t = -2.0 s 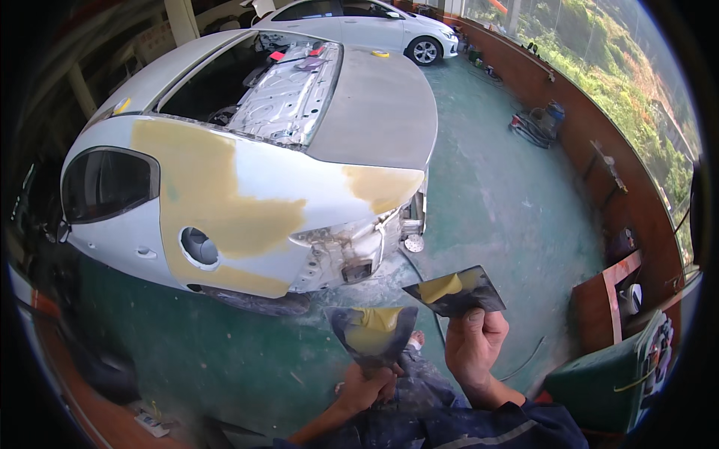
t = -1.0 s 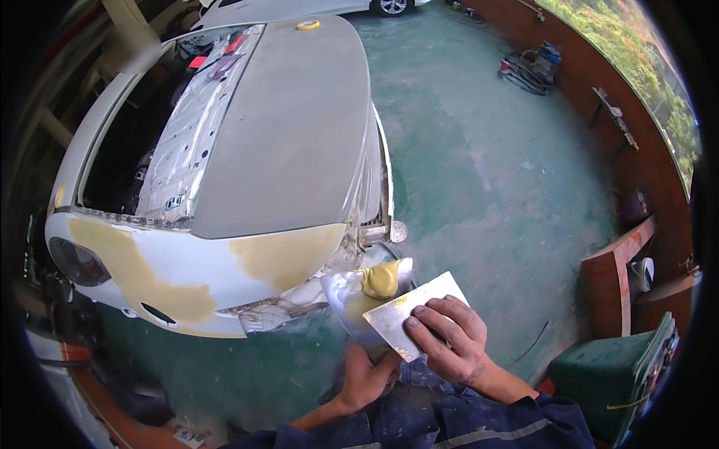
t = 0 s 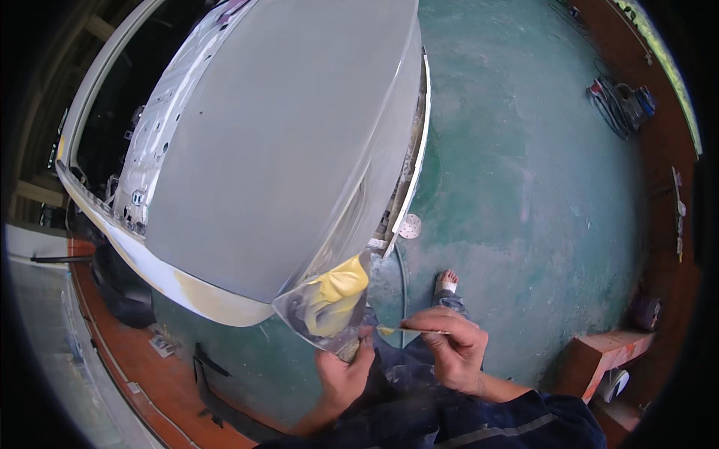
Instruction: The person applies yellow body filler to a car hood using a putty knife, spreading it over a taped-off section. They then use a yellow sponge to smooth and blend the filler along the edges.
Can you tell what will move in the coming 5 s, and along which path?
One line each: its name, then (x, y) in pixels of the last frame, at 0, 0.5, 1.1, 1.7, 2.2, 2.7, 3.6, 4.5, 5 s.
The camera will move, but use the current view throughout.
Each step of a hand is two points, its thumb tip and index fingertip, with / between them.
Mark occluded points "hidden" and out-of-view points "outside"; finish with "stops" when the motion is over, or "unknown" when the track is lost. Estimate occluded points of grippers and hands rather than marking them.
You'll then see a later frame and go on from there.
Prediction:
wide putty knife with handle: (331, 309) (176, 223) (239, 150) (229, 140) (170, 144) (158, 141) (167, 146) (206, 166) (224, 169)
flat rectangular metal spreader: (410, 330) (384, 271) (350, 246) (340, 223) (339, 215) (344, 199) (358, 184) (352, 225) (330, 226)
left hand: (368, 343)/(364, 327) (214, 257)/(212, 250) (238, 195)/(253, 192) (234, 199)/(235, 196) (178, 205)/(180, 187) (178, 220)/(176, 206) (185, 203)/(184, 189) (219, 208)/(218, 211) (227, 208)/(237, 203)
right hand: (422, 332)/(413, 325) (393, 279)/(387, 265) (354, 264)/(348, 251) (339, 262)/(346, 228) (342, 255)/(349, 223) (347, 234)/(353, 208) (359, 215)/(368, 193) (350, 246)/(358, 224) (321, 258)/(334, 231)

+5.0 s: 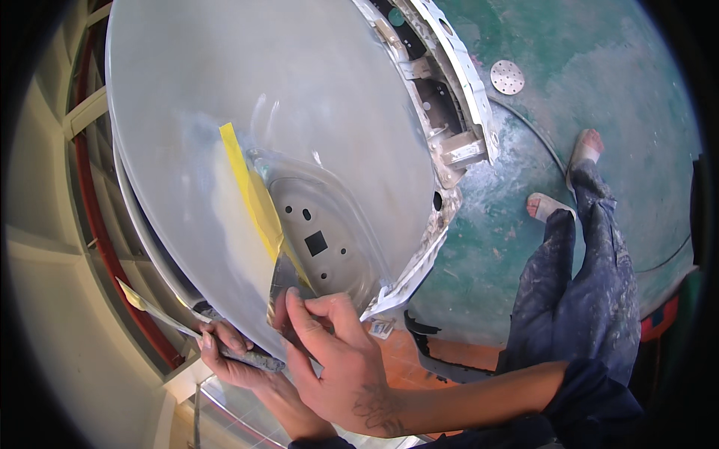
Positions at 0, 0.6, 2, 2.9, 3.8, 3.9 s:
wide putty knife with handle: (169, 322) (160, 331) (160, 339) (153, 351) (346, 360) (356, 345)
flat rectangular metal spreader: (286, 292) (301, 329) (367, 370) (353, 368) (473, 371) (476, 354)
left hand: (203, 336)/(207, 326) (193, 345)/(201, 337) (192, 357)/(199, 352) (178, 363)/(187, 355) (433, 398)/(423, 383) (444, 395)/(429, 379)
right hand: (298, 343)/(287, 302) (315, 396)/(307, 355) (384, 402)/(376, 372) (376, 410)/(365, 377) (476, 399)/(452, 427) (476, 390)/(444, 415)

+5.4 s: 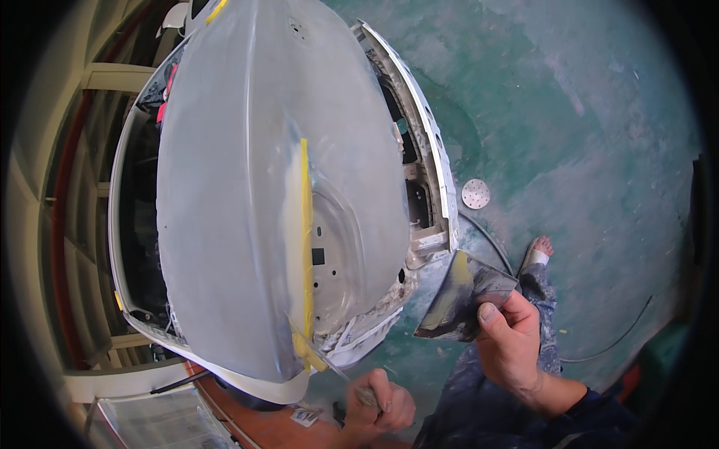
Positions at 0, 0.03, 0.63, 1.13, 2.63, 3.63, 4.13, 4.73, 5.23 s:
wide putty knife with handle: (326, 361) (325, 358) (383, 336) (340, 345) (185, 355) stops
flat rectangular metal spreader: (463, 299) (465, 299) (438, 389) (419, 366) (313, 156) (292, 233) (327, 201) (286, 249) (311, 345)
left hand: (377, 410)/(385, 407) (378, 412)/(387, 407) (443, 396)/(439, 382) (394, 381)/(383, 377) (228, 375)/(233, 371) (230, 382)/(238, 388) (231, 378)/(234, 375) (229, 386)/(234, 381) (229, 376)/(233, 373)
right hand: (486, 310)/(477, 297) (489, 311)/(479, 297) (455, 420)/(433, 405) (446, 364)/(429, 348) (336, 180)/(318, 144) (313, 268)/(282, 229) (347, 244)/(326, 199) (310, 273)/(282, 245) (324, 366)/(303, 351)

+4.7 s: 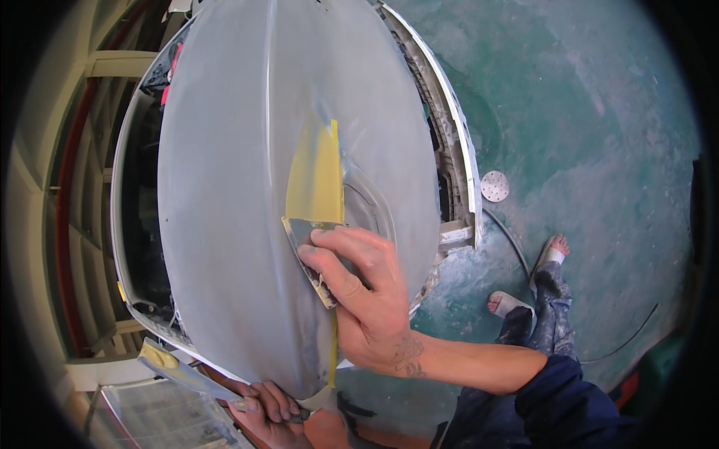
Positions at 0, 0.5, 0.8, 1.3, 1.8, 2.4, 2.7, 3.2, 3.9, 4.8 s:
wide putty knife with handle: (189, 376) (191, 370) (188, 371) (187, 380) (195, 392) (226, 399) (223, 405) (228, 403) (371, 426) (190, 136)
flat rectangular metal spreader: (315, 254) (338, 358) (324, 165) (328, 338) (353, 316) (339, 379) (357, 194) (328, 354) outside (289, 34)
left hand: (245, 405)/(250, 398) (244, 392)/(247, 386) (242, 391)/(245, 382) (241, 398)/(246, 390) (241, 407)/(246, 399) (271, 426)/(277, 425) (269, 431)/(272, 430) (276, 433)/(283, 438) outside/(422, 437) (284, 72)/(267, 107)
right hand: (342, 282)/(312, 249) (350, 379)/(330, 366) (366, 222)/(333, 172) (335, 363)/(312, 351) (372, 335)/(347, 319) (348, 408)/(323, 403) (384, 238)/(354, 201) (332, 379)/(312, 368) outside (613, 173)/(617, 176)

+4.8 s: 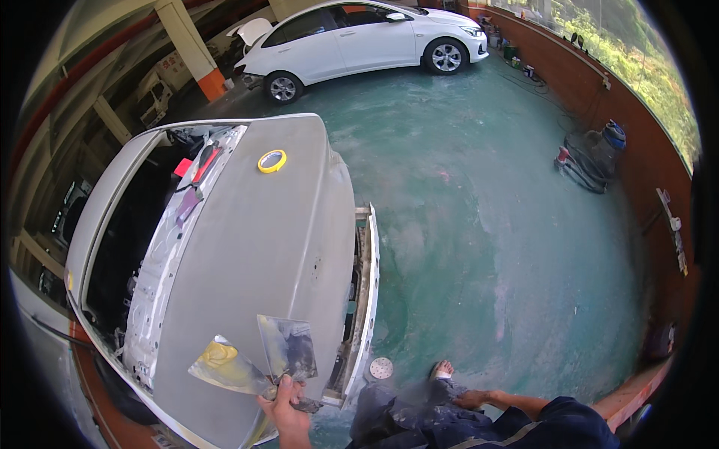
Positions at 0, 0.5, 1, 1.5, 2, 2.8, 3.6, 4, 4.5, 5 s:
wide putty knife with handle: (236, 372) (240, 278) (254, 243) (251, 218) (234, 211) (194, 203) (139, 209) (113, 242) (116, 238) hidden
flat rectangular metal spreader: (288, 347) (277, 252) (280, 228) (278, 213) (260, 217) (211, 223) (137, 207) (95, 203) (102, 207) hidden
thin metal wire: hidden hidden hidden hidden (347, 186) (339, 234) (332, 267) (342, 215) (334, 251) (313, 274)
grey primed trunk lid: (264, 269) (264, 269) (264, 269) (264, 269) (264, 269) (247, 270) (214, 296) (242, 261) (217, 292) (204, 294)
left hand: (283, 381)/(270, 376) (284, 272)/(270, 277) (290, 238)/(280, 244) (285, 221)/(281, 227) (265, 220)/(272, 231) (213, 221)/(213, 225) (165, 257)/(177, 251) (141, 297)/(157, 279) (144, 292)/(159, 275) (201, 244)/(209, 243)
right hand: (446, 406)/(454, 405) (368, 217)/(369, 212) (340, 188)/(339, 188) (356, 175)/(355, 178) (371, 188)/(370, 192) (374, 218)/(374, 220) (346, 241)/(344, 243) (368, 187)/(362, 193) (344, 247)/(340, 250) (377, 255)/(375, 251)

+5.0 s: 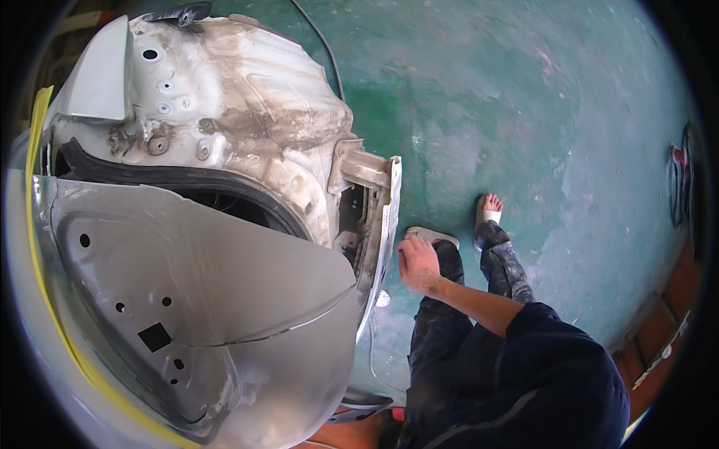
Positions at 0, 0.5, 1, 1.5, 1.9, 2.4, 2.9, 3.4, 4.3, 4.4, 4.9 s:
wide putty knife with handle: hidden hidden hidden outside outside outside (405, 394) (441, 380) (389, 314) (386, 312) (378, 430)
flat rectangular metal spreader: hidden hidden hidden hidden hidden hidden (479, 381) (507, 371) (402, 286) (390, 285) (429, 424)
thin metal wire: (286, 329) (266, 379) (310, 263) (331, 248) (328, 247) (323, 246) (314, 239) (322, 235) (297, 239) (281, 246) (353, 181)
grey primed trunk lid: (180, 320) (181, 375) (203, 281) (213, 263) (215, 264) (221, 262) (225, 256) (230, 256) (229, 285) (227, 292) (228, 262)
left hand: (171, 430)/(168, 411) (172, 416)/(173, 396) (189, 436)/(188, 417) outside/(195, 441) outside outside (461, 401)/(447, 386) (476, 397)/(467, 383) (401, 309)/(400, 311) (392, 307)/(392, 310) (410, 442)/(396, 430)
right hand: (401, 253)/(400, 243) (388, 209)/(390, 194) (410, 265)/(412, 257) (429, 261)/(428, 260) (417, 273)/(411, 267) (379, 247)/(372, 244) (375, 248)/(361, 250) (365, 222)/(357, 225) (365, 222)/(362, 231) (363, 225)/(363, 233) (374, 199)/(363, 194)

